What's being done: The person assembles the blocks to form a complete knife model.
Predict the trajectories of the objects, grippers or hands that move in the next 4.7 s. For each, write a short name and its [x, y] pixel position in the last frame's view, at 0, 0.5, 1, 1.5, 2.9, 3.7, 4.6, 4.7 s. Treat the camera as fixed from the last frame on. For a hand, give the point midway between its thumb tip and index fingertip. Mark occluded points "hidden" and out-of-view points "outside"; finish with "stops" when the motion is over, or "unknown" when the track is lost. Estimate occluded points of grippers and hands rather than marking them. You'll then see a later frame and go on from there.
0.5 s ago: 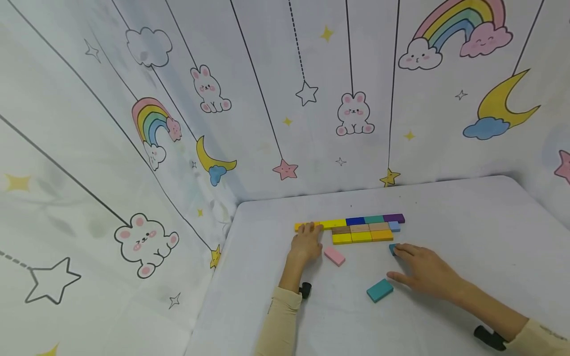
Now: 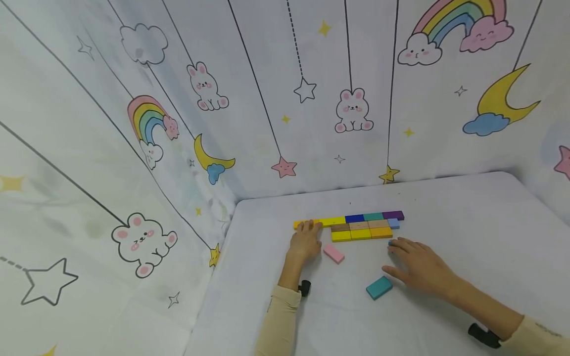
teal rectangular block: [379, 287] [377, 288] [375, 283] [367, 271] [352, 251] [344, 245] stops
right hand: [389, 261] [378, 296] [377, 305] [372, 293] [356, 271] [347, 265] [343, 263] [343, 264]

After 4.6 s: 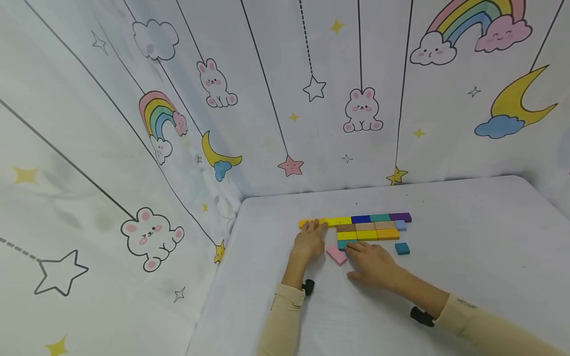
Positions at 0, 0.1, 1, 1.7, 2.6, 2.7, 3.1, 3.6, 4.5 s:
pink rectangular block: [336, 255] [336, 255] [335, 254] [339, 260] [361, 262] [364, 261] [373, 258] [373, 251] [369, 244]
right hand: [349, 264] [349, 264] [336, 275] [343, 285] [368, 286] [370, 285] [379, 281] [378, 273] [372, 266]

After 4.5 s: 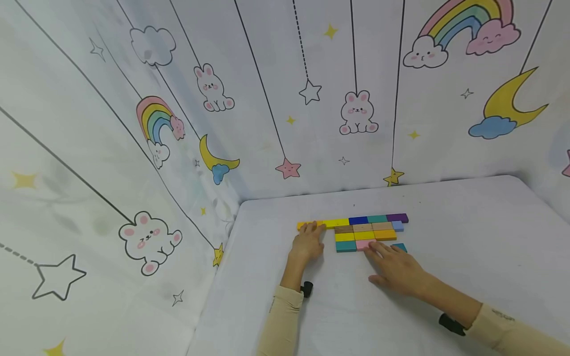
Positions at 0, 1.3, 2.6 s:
small teal square block: [400, 247] [394, 247] [382, 243]
right hand: [369, 267] [394, 266] [380, 263]

